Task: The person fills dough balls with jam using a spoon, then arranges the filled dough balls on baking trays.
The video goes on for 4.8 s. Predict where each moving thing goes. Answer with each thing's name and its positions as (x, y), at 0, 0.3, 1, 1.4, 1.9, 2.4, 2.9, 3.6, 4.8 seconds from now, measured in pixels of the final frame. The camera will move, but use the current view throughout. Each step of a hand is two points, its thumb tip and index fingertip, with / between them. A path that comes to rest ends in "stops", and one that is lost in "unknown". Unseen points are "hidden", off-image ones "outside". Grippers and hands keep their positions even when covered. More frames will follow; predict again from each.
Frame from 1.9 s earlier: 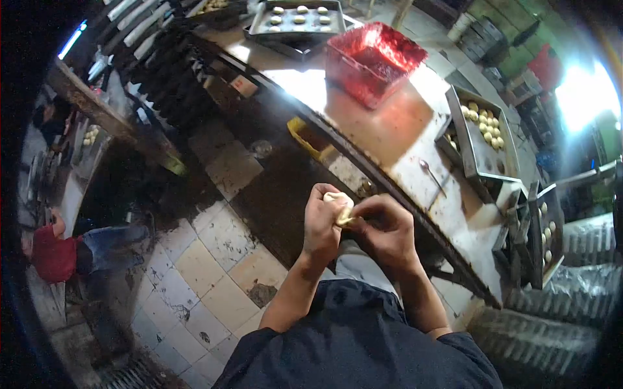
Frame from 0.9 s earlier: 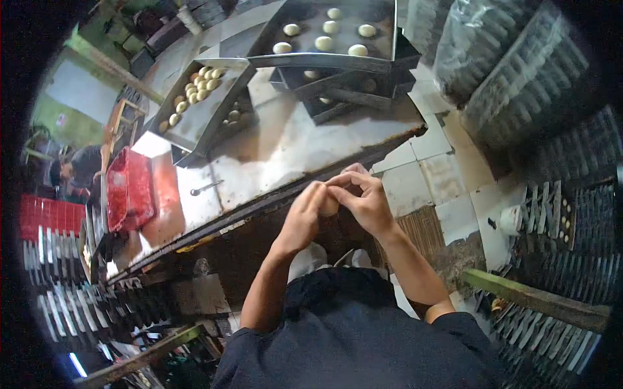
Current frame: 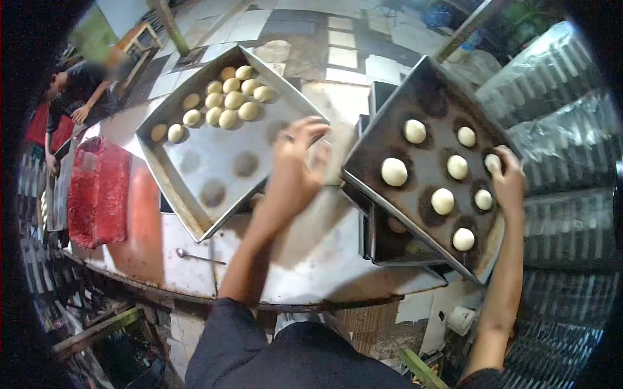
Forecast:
metal spoon: (199, 258) (199, 258) (199, 258) (174, 231) (138, 244) (105, 256) (207, 280) stops
pale dough ball: (249, 111) (242, 108) (175, 331) (109, 300) (74, 264) (83, 267) (111, 344) outside (362, 376)
left hand: (324, 147)/(323, 129) (254, 113)/(244, 107) (171, 330)/(180, 325) (103, 300)/(108, 294) (71, 263)/(75, 259) (78, 267)/(83, 259) (116, 354)/(109, 335) outside (371, 377)/(380, 365)
right hand: (496, 163)/(497, 151) (487, 284)/(488, 274) (178, 329)/(180, 323) (166, 239)/(168, 237) (99, 225)/(103, 223) (95, 266)/(96, 266) (132, 333)/(125, 315) outside (367, 370)/(357, 357)

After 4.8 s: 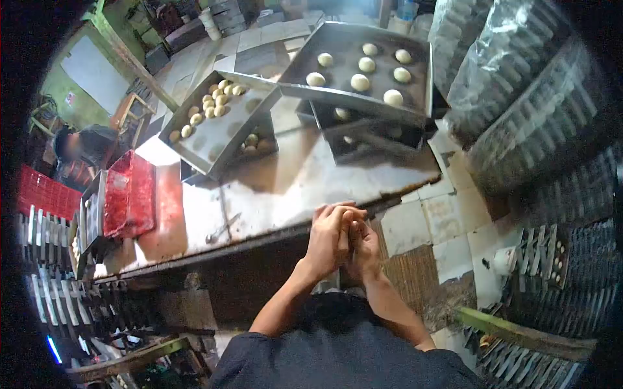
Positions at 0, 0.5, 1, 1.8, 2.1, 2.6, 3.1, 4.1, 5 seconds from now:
metal spoon: (223, 229) (223, 229) (223, 229) (181, 211) (162, 209) (127, 206) (230, 166) (262, 199) (262, 199)
pale dough ball: (349, 231) (336, 41) stops
pale dough ball: (219, 111) (219, 111) (202, 111) (148, 268) (144, 258) (151, 239) (234, 181) (135, 262) (199, 262)
left hand: (353, 221)/(355, 203) (245, 108)/(245, 104) (202, 111)/(198, 111) (141, 267)/(147, 264) (137, 253)/(144, 255) (142, 237)/(149, 240) (232, 177)/(242, 182) (122, 270)/(124, 256) (170, 269)/(174, 253)
right hand: (353, 225)/(341, 219) (339, 44)/(336, 42) (325, 142)/(319, 137) (175, 214)/(176, 212) (121, 209)/(123, 209) (123, 202)/(123, 203) (228, 176)/(229, 174) (131, 267)/(127, 256) (188, 266)/(188, 257)

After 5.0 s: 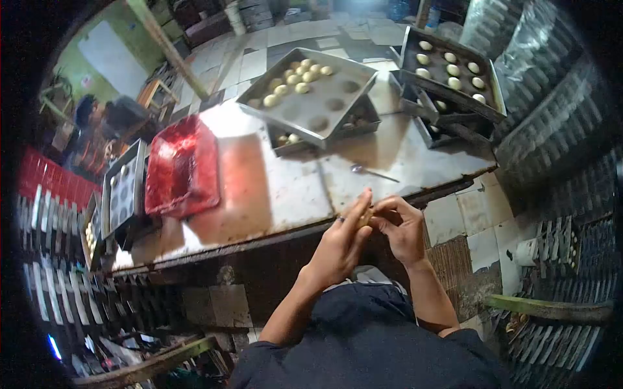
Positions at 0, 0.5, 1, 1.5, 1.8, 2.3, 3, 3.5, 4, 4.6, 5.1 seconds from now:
metal spoon: (374, 173) (374, 173) (374, 173) (370, 170) (288, 188) (174, 185) (193, 186) (304, 185) stops
pale dough ball: (368, 218) (345, 191) (312, 111) (335, 103) stops
pale dough ball: (271, 100) (271, 100) (271, 100) (266, 105) (280, 211) (167, 239) (181, 198) (232, 199) (211, 322) (290, 298) (384, 198)
left hand: (365, 219)/(371, 198) (344, 164)/(358, 173) (287, 90)/(277, 85) (269, 102)/(275, 107) (279, 204)/(285, 206) (159, 237)/(166, 233) (170, 194)/(181, 189) (232, 202)/(229, 189) (207, 320)/(204, 315) (279, 304)/(281, 291) (383, 179)/(383, 186)
right hand: (370, 219)/(372, 207) (356, 182)/(351, 170) (307, 100)/(307, 92) (367, 168)/(369, 162) (286, 187)/(285, 189) (171, 183)/(172, 183) (179, 187)/(181, 185) (263, 192)/(258, 182) (211, 325)/(207, 318) (293, 299)/(290, 293) (381, 188)/(377, 177)

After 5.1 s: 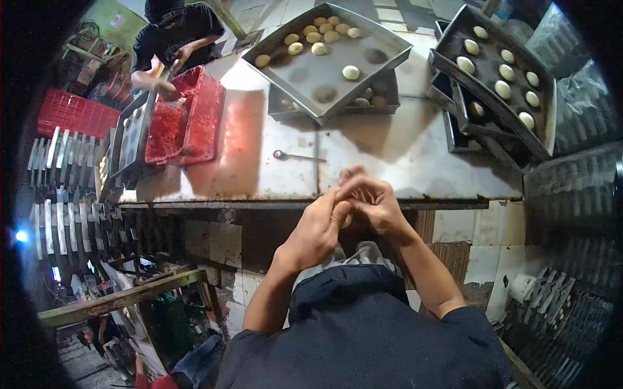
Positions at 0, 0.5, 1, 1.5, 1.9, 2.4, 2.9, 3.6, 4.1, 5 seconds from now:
metal spoon: (298, 157) (298, 157) (298, 157) (206, 166) (193, 160) (179, 153) (264, 159) (277, 161) stops
pale dough ball: (346, 216) (331, 137) (322, 93) stops
pale dough ball: (319, 49) (319, 49) (268, 74) (199, 194) (150, 188) (157, 158) (177, 177) (174, 283) (280, 246) (336, 81)
left hand: (343, 200)/(347, 204) (303, 54)/(301, 42) (252, 63)/(268, 66) (188, 186)/(199, 184) (140, 183)/(144, 182) (140, 159)/(149, 153) (166, 188)/(170, 169) (161, 295)/(158, 284) (268, 245)/(283, 243) (296, 58)/(299, 46)
right hand: (342, 206)/(340, 192) (310, 93)/(309, 78) (292, 157)/(294, 156) (188, 177)/(194, 162) (183, 142)/(187, 142) (151, 158)/(152, 154) (228, 164)/(230, 156) (168, 292)/(165, 286) (277, 271)/(275, 264) (327, 77)/(331, 69)

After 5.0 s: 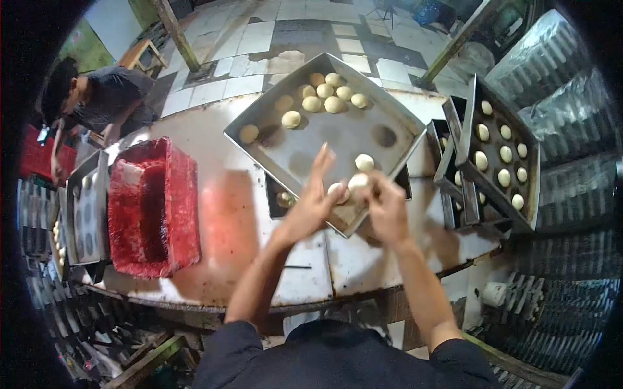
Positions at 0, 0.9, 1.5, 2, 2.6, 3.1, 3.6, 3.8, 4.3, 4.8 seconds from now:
metal spoon: (291, 266) (277, 269) (162, 238) (162, 248) (284, 256) (289, 261) stops
pale dough ball: (359, 185) (382, 136) stops
pale dough ball: (291, 120) (233, 309) (163, 298) (124, 291) (186, 308) outside outside outside (369, 339) (292, 217)
left hand: (343, 182)/(335, 152) (222, 311)/(232, 306) (152, 291)/(159, 294) (111, 290)/(118, 285) (177, 325)/(178, 307) outside outside outside (381, 346)/(388, 339) (263, 232)/(244, 196)
right hand: (363, 193)/(362, 178) (250, 296)/(253, 292) (142, 244)/(140, 240) (139, 248)/(139, 246) (274, 266)/(275, 263) outside outside outside (389, 345)/(383, 342) (287, 234)/(283, 218)

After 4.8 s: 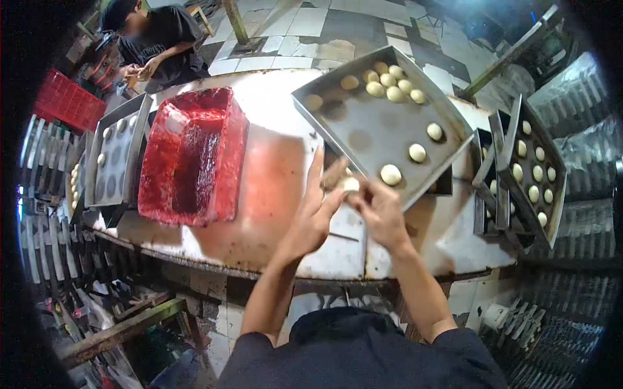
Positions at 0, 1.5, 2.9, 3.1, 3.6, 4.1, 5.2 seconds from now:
metal spoon: (335, 235) (171, 191) (332, 235) stops
pale dough ball: (349, 186) (360, 142) stops
pale dough ball: (375, 89) (161, 245) (260, 307) (243, 355) (273, 388) (419, 332) (400, 126)
left hand: (339, 185)/(321, 150) (139, 247)/(150, 239) (266, 351)/(249, 315) outside/(215, 372) outside (440, 361)/(445, 347) (336, 144)/(324, 106)
right hand: (351, 197)/(348, 181) (170, 195)/(169, 191) (277, 340)/(258, 305) outside/(231, 379) outside (433, 350)/(435, 345) (386, 122)/(393, 103)

